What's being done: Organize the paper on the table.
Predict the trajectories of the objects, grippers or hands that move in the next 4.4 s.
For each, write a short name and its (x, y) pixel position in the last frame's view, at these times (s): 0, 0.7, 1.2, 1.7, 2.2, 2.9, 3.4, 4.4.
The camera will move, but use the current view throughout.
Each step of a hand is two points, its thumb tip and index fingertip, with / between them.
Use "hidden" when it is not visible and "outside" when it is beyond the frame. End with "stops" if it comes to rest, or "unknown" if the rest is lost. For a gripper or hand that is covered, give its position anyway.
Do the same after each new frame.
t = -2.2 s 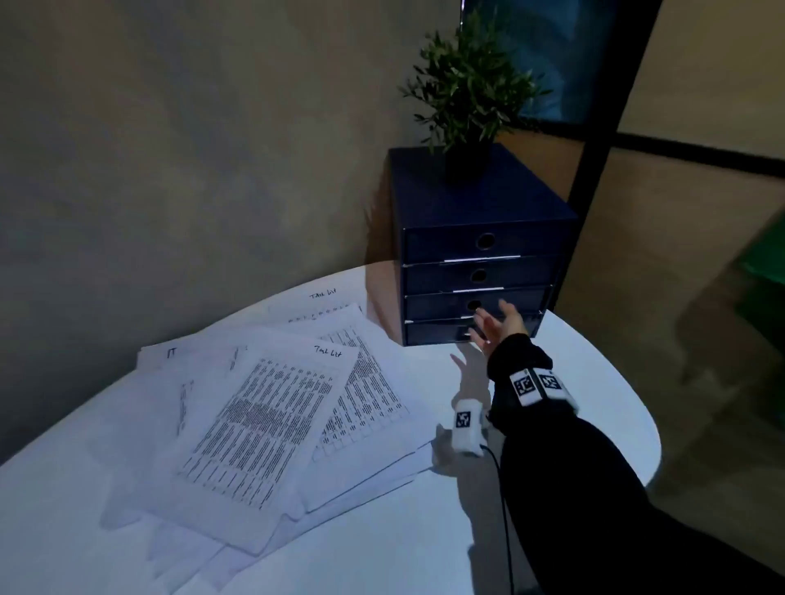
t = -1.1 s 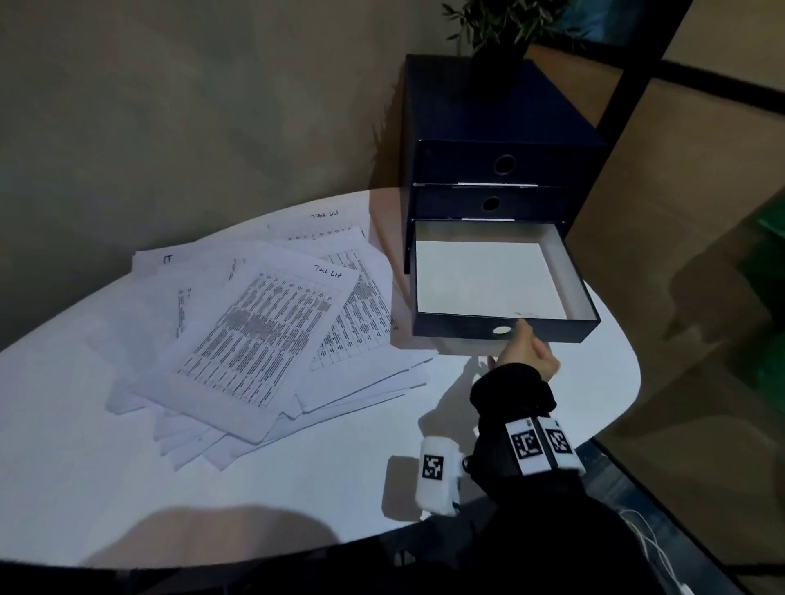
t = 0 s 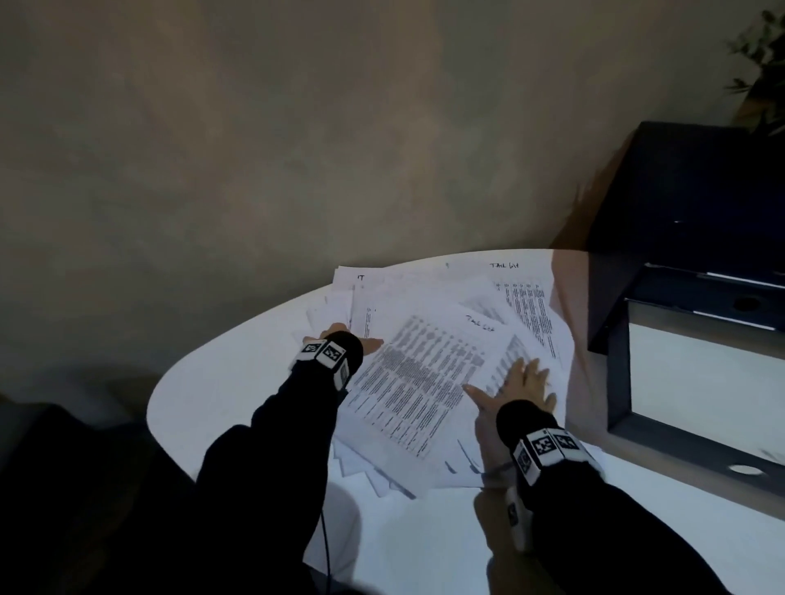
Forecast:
stack of printed white papers: (420, 380) (406, 374) (398, 383) (401, 361) (410, 294) (419, 262) (411, 219) (285, 259)
left hand: (388, 346)/(345, 349) (366, 346)/(336, 351) (354, 353)/(338, 355) (362, 328)/(333, 331) (351, 286)/(329, 277) (380, 253)/(330, 247) (356, 253)/(324, 246) (259, 265)/(211, 278)
right hand: (466, 385)/(527, 361) (453, 365)/(492, 368) (497, 364)/(506, 353) (452, 337)/(464, 309) (474, 298)/(476, 281) (471, 258)/(486, 236) (469, 252)/(480, 244) (485, 379)/(568, 351)

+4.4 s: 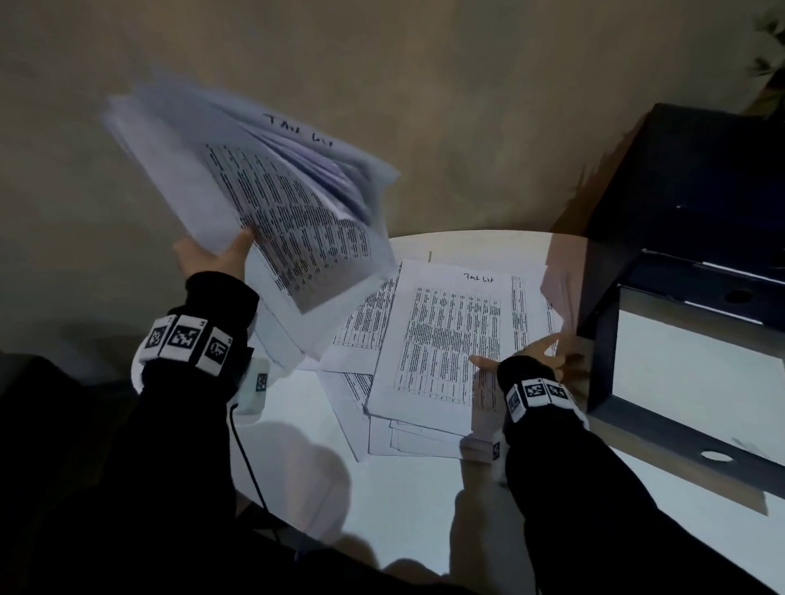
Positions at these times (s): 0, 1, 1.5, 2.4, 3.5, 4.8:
stack of printed white papers: (276, 221) (371, 345) (373, 350) (355, 365) (368, 343) (388, 348)
left hand: (248, 224)/(198, 235) (315, 345)/(302, 333) (319, 323)/(305, 330) (319, 351)/(290, 332) (320, 358)/(291, 340) (356, 347)/(328, 337)
right hand: (472, 356)/(557, 334) (482, 358)/(509, 357) (549, 233)/(547, 234) (502, 354)/(513, 350) (504, 350)/(548, 344) (443, 346)/(465, 344)

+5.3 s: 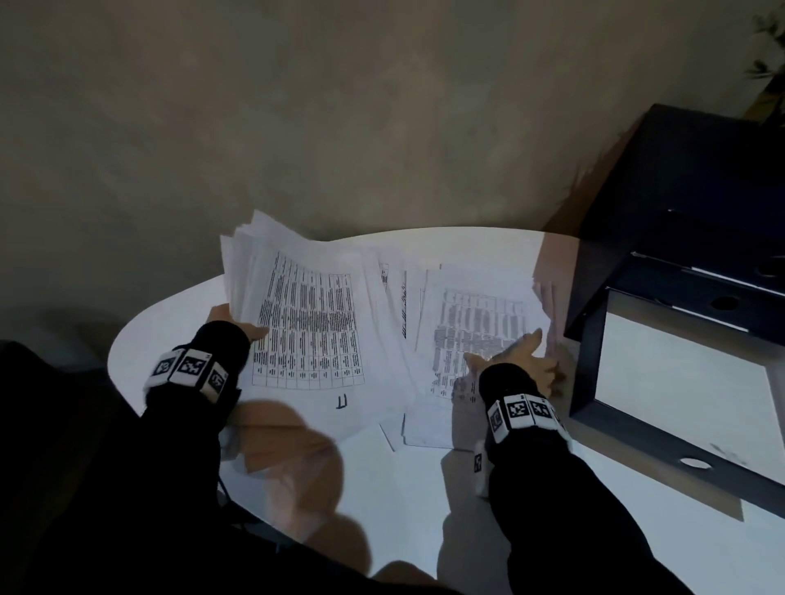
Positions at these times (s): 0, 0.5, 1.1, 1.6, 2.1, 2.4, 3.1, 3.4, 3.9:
stack of printed white papers: (313, 334) (337, 338) (349, 367) (329, 323) (343, 337) (359, 342) (360, 346) stops
left hand: (269, 331)/(237, 320) (296, 339)/(270, 326) (301, 269)/(303, 306) (277, 327)/(257, 318) (296, 336)/(289, 323) (314, 340)/(302, 328) (331, 332)/(295, 327) (328, 330)/(296, 324) (334, 325)/(292, 322)
right hand: (476, 349)/(548, 337) (507, 333)/(512, 345) (485, 277)/(484, 279) (533, 323)/(551, 343) (519, 319)/(519, 314) (615, 220)/(624, 206) (472, 318)/(508, 316) (455, 326)/(478, 329) (466, 313)/(491, 300)

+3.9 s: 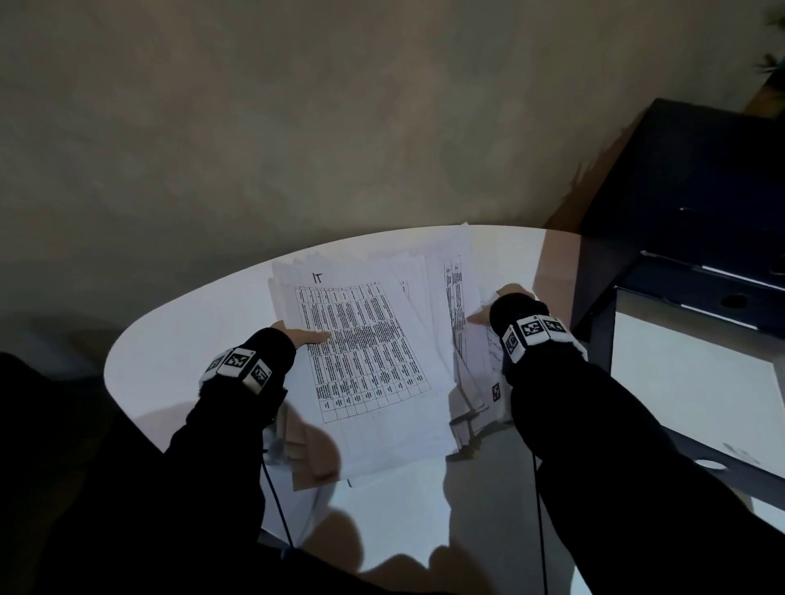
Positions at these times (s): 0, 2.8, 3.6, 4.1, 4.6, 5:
stack of printed white papers: (368, 350) (415, 207) (426, 236) (425, 227) (439, 237) (428, 231)
left hand: (337, 329)/(292, 326) (363, 220)/(318, 216) (373, 236)/(354, 222) (369, 233)/(349, 221) (406, 196)/(316, 152) (406, 189)/(322, 148)
right hand: (472, 315)/(496, 301) (507, 217)/(514, 215) (462, 256)/(497, 238) (503, 223)/(504, 215) (532, 174)/(551, 163) (521, 185)/(524, 154)

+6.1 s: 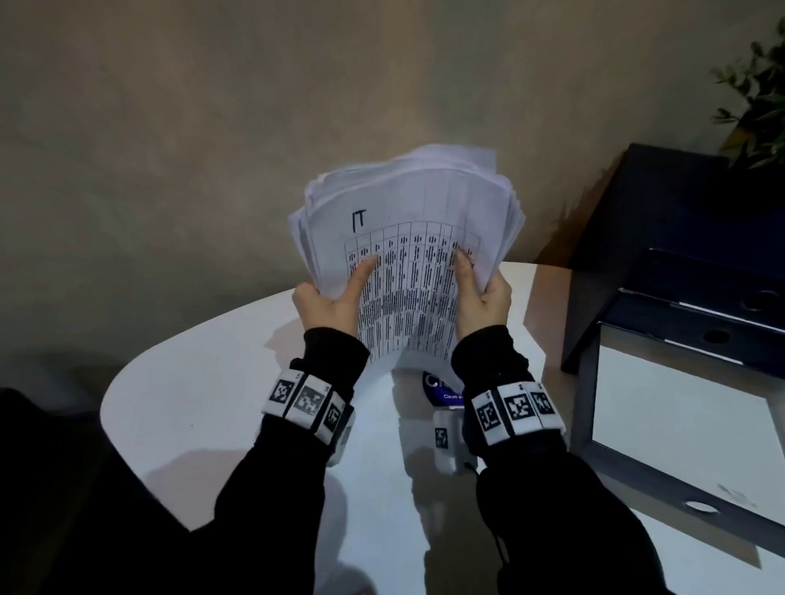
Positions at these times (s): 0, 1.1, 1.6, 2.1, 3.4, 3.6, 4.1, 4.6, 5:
stack of printed white papers: (411, 267) (411, 266) (389, 298) (387, 330) (388, 343) (390, 345) (384, 345) (383, 343) (387, 337)
left hand: (373, 262)/(337, 276) (335, 304)/(330, 308) (303, 310)/(290, 300) (260, 272)/(270, 272) (306, 319)/(241, 277) (315, 312)/(296, 303) (266, 297)/(276, 286) (317, 321)/(289, 298) (323, 331)/(290, 327)
right hand: (462, 258)/(464, 249) (479, 286)/(500, 303) (510, 292)/(502, 284) (472, 286)/(513, 242) (504, 290)/(505, 280) (485, 295)/(494, 295) (508, 278)/(507, 285) (509, 272)/(509, 258) (446, 318)/(461, 310)

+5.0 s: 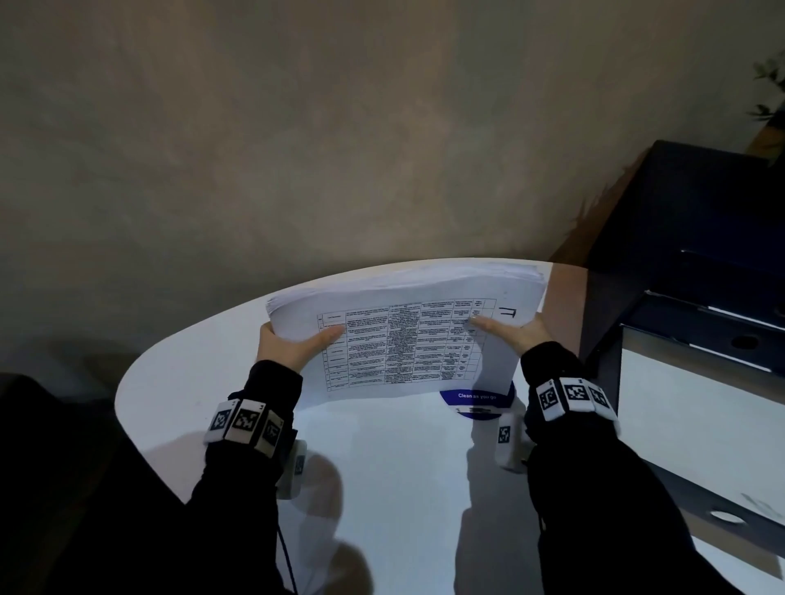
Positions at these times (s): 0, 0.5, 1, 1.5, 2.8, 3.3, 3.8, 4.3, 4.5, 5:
stack of printed white papers: (405, 334) (393, 315) (422, 299) (438, 287) (439, 294) (438, 289) (439, 283) (445, 282) (435, 294) (479, 292)
left hand: (340, 326)/(305, 321) (399, 290)/(327, 188) (379, 268)/(357, 258) (394, 261)/(371, 243) (417, 259)/(376, 249) (400, 282)/(360, 271) (397, 294)/(364, 290) (406, 335)/(377, 341) (395, 336)/(377, 341) (445, 322)/(423, 313)
right hand: (466, 317)/(480, 309) (453, 309)/(466, 309) (512, 278)/(516, 272) (480, 267)/(495, 247) (478, 256)/(491, 249) (470, 288)/(487, 292) (469, 309)/(481, 305) (445, 356)/(460, 363) (459, 361)/(467, 364) (534, 351)/(541, 332)

